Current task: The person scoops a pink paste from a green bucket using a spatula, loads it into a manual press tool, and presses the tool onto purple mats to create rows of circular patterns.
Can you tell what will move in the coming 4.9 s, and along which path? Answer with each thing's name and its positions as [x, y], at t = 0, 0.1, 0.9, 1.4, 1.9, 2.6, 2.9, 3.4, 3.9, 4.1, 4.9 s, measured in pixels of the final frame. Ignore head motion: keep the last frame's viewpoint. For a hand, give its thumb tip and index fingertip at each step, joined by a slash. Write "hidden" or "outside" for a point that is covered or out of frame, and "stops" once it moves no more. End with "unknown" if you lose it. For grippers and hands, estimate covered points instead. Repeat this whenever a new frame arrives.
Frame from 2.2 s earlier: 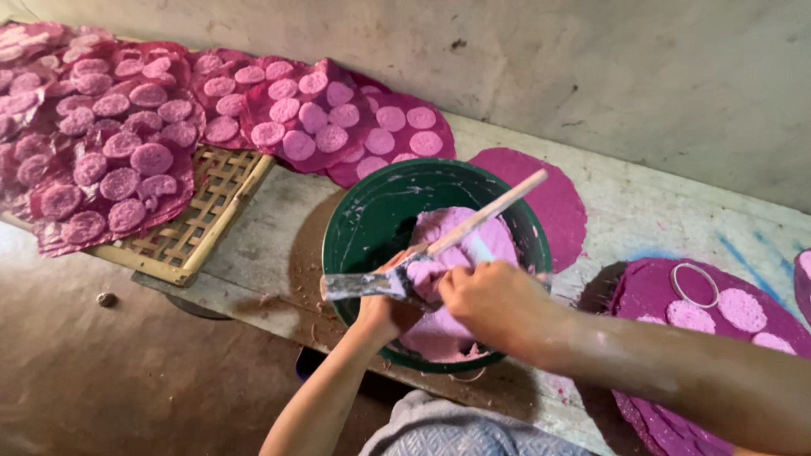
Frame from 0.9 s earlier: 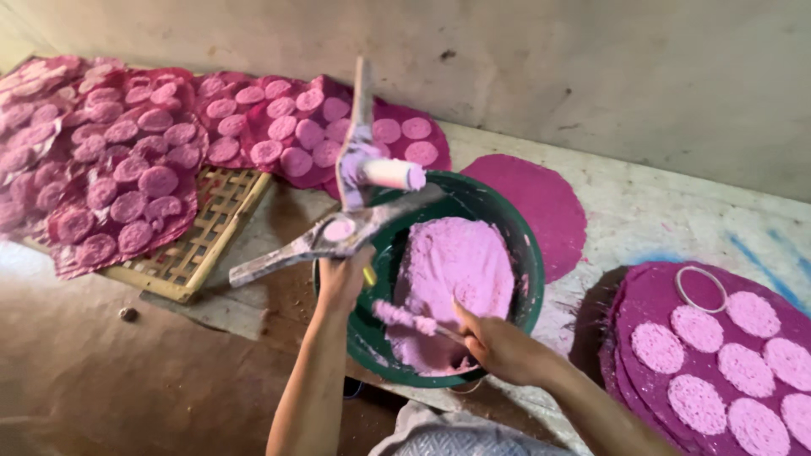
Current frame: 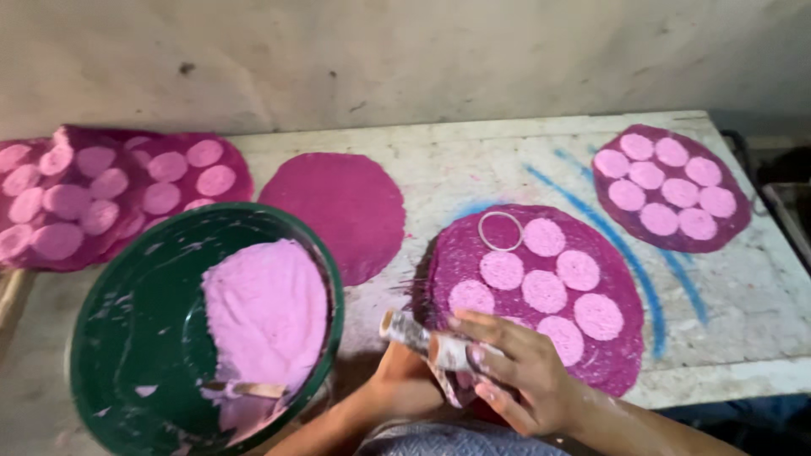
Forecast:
wooden hand press with brass nozzle: [440, 355] [471, 340] [596, 289] [502, 301] [467, 274] [463, 258] [444, 261] [459, 260] [466, 275] [522, 271] [591, 300]
white ring mold: [501, 231] [501, 231] [501, 231] [501, 231] [501, 231] [501, 231] [501, 231] [501, 231] [501, 231] [501, 231] [459, 294]
left hand: [460, 388]/[468, 363] [474, 374]/[485, 339] [435, 300]/[427, 284] [390, 261]/[416, 232] [364, 220]/[380, 223] [371, 208]/[387, 212] [350, 204]/[369, 212] [370, 207]/[386, 210] [377, 225]/[396, 220] [424, 308]/[427, 294] [454, 314]/[451, 309]
right hand: [475, 389]/[466, 348] [517, 396]/[526, 287] [611, 371]/[583, 320] [571, 331]/[523, 347] [513, 270]/[527, 319] [499, 260]/[518, 292] [482, 268]/[491, 302] [498, 265]/[506, 299] [515, 305]/[498, 312] [568, 324]/[525, 325] [625, 365]/[571, 337]

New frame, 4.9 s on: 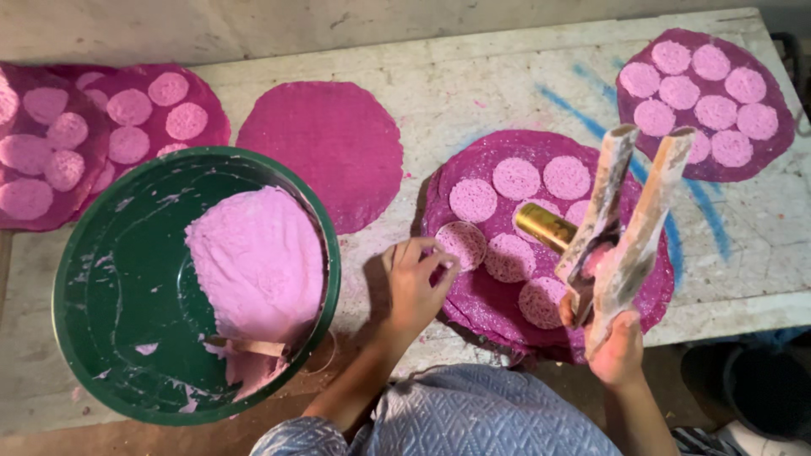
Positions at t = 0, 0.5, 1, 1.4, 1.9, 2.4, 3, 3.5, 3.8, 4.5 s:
wooden hand press with brass nozzle: [606, 251] [615, 259] [617, 262] [619, 265] [613, 268] [610, 268] [615, 269] [612, 265] [614, 252] [491, 243]
white ring mold: [460, 247] [459, 249] [462, 248] [462, 248] [461, 249] [458, 250] [472, 294] [461, 261] stops
stack of purple mats: [541, 248] [541, 248] [541, 248] [541, 248] [541, 248] [541, 248] [541, 248] [541, 248] [544, 241] [550, 263]
left hand: [454, 268]/[451, 263] [452, 271]/[468, 257] [472, 271]/[475, 266] [456, 267]/[465, 261] [451, 286]/[469, 269] [460, 272]/[444, 223] [476, 324]/[455, 252] [477, 311]/[445, 249] [436, 267]/[421, 229] [370, 166]/[411, 180]
right hand: [640, 322]/[580, 290] [647, 330]/[581, 303] [645, 330]/[584, 302] [647, 334]/[584, 306] [640, 332]/[580, 307] [635, 333]/[576, 308] [643, 335]/[585, 306] [642, 332]/[582, 305] [649, 314]/[584, 293] [536, 236]/[541, 282]

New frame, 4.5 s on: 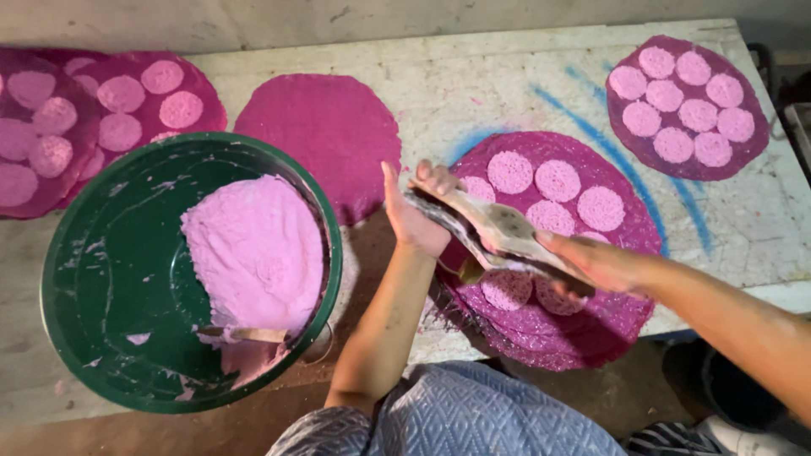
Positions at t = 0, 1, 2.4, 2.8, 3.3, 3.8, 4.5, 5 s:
wooden hand press with brass nozzle: [499, 241] [462, 220] outside [126, 399] [100, 303] [76, 329] stops
wooden-handled spatula: [241, 333] [241, 333] [241, 333] [233, 342] [223, 352] [304, 337] [261, 358] [253, 366]
left hand: [379, 160]/[421, 175] [364, 168]/[387, 183] outside/[288, 447] [114, 429]/[150, 376] [135, 327]/[101, 300] [120, 333]/[72, 308] [118, 334]/[71, 309] [113, 329]/[72, 306]
right hand: [544, 235]/[546, 280] [500, 229]/[508, 245] outside [344, 310]/[323, 300] [292, 351]/[300, 336] [354, 318]/[368, 316] [318, 347]/[321, 341] [312, 365]/[303, 349]

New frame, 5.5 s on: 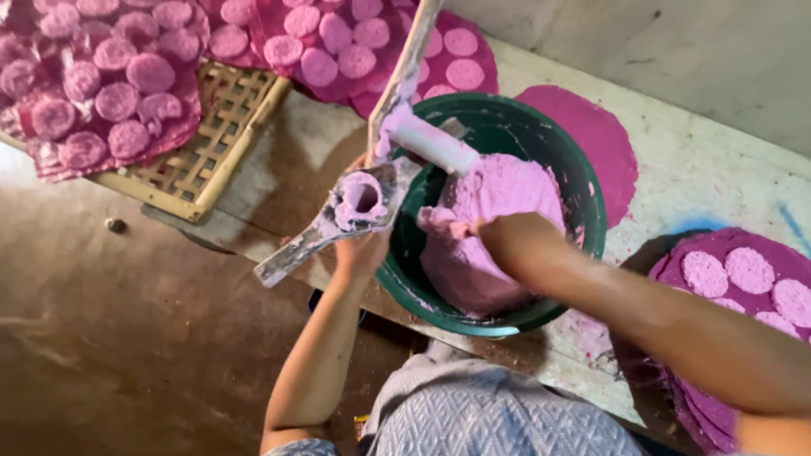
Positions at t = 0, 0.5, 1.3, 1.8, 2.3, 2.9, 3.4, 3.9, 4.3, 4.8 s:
wooden hand press with brass nozzle: [375, 175] [431, 232] [416, 209] [404, 185] [407, 158] [409, 123] [682, 325] [728, 390] outside [784, 317]
wooden-handled spatula: [456, 225] [470, 232] [504, 248] [497, 221] [481, 203] [461, 264] [471, 267] stops
left hand: [397, 183]/[379, 158] [458, 268]/[475, 218] [444, 237]/[430, 190] [437, 192]/[439, 197] [434, 182]/[420, 155] [427, 170]/[422, 151] [679, 355]/[688, 329] [736, 418]/[758, 404] outside [737, 205]/[768, 210]
right hand: [487, 241]/[488, 243] [528, 269]/[522, 256] [604, 287]/[575, 251] [583, 268]/[564, 241] [523, 249]/[514, 228] [524, 272]/[521, 227] outside outside outside outside/[803, 379]

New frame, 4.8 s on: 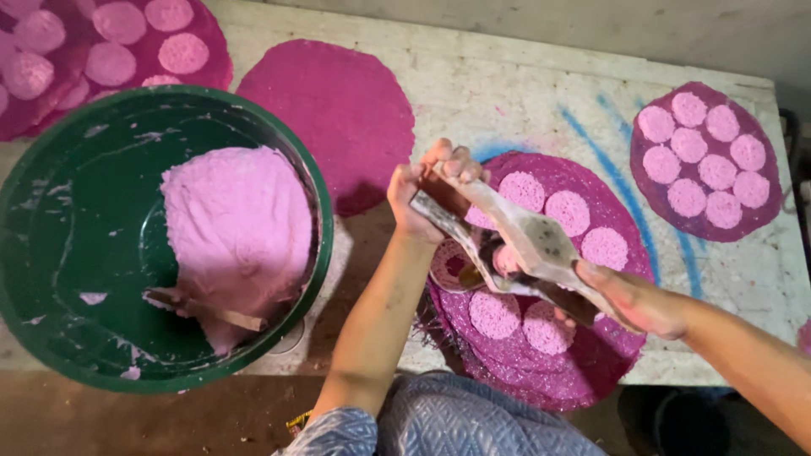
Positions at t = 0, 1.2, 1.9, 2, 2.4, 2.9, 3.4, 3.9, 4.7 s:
wooden hand press with brass nozzle: [522, 253] [558, 247] [614, 267] [586, 236] [390, 129] [343, 151] stops
white ring mold: [454, 265] [457, 259] [461, 261] [435, 269] [375, 319] [357, 318] hidden hidden hidden
purple mat with pink discs: [542, 260] [542, 260] [542, 260] [542, 260] [542, 260] [542, 260] [535, 270] [560, 255] [778, 277]
left hand: [412, 170]/[440, 167] [450, 271]/[465, 233] [468, 296]/[442, 220] [445, 304]/[410, 229] [388, 346]/[360, 277] [368, 317]/[367, 279] [435, 249]/[431, 220] [453, 216]/[443, 207] [682, 199]/[683, 187]
right hand: [585, 268]/[560, 302] [618, 303]/[551, 290] [656, 345]/[579, 290] [594, 295]/[549, 270] [395, 165]/[427, 160] [421, 188]/[442, 166] [610, 283]/[634, 272] [656, 261]/[658, 259] outside

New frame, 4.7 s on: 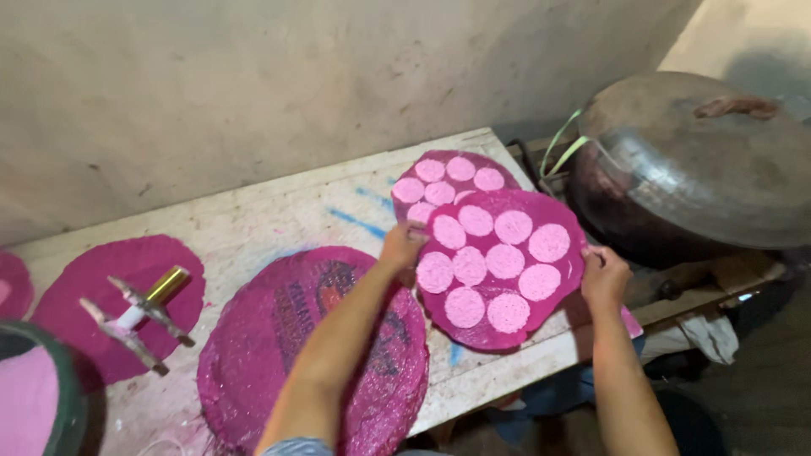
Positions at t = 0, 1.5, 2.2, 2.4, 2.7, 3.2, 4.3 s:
wooden hand press with brass nozzle: [134, 317] [148, 257] [230, 377] [248, 360] [229, 359] [248, 340] [251, 337]
white ring mold: hidden [199, 408] [221, 384] stops
purple mat with pink discs: [497, 266] [478, 258] stops
left hand: [425, 234]/[424, 224] [195, 406]/[191, 400] [60, 365]/[109, 327] [107, 353]/[134, 336] [96, 355]/[125, 342] [141, 324]/[162, 319] [140, 310]/[153, 312]
right hand: [584, 239]/[589, 237] [179, 319]/[178, 294] [295, 368]/[303, 410] [294, 340]/[315, 381] [249, 356]/[295, 383] [257, 346]/[290, 352] [274, 342]/[302, 345]

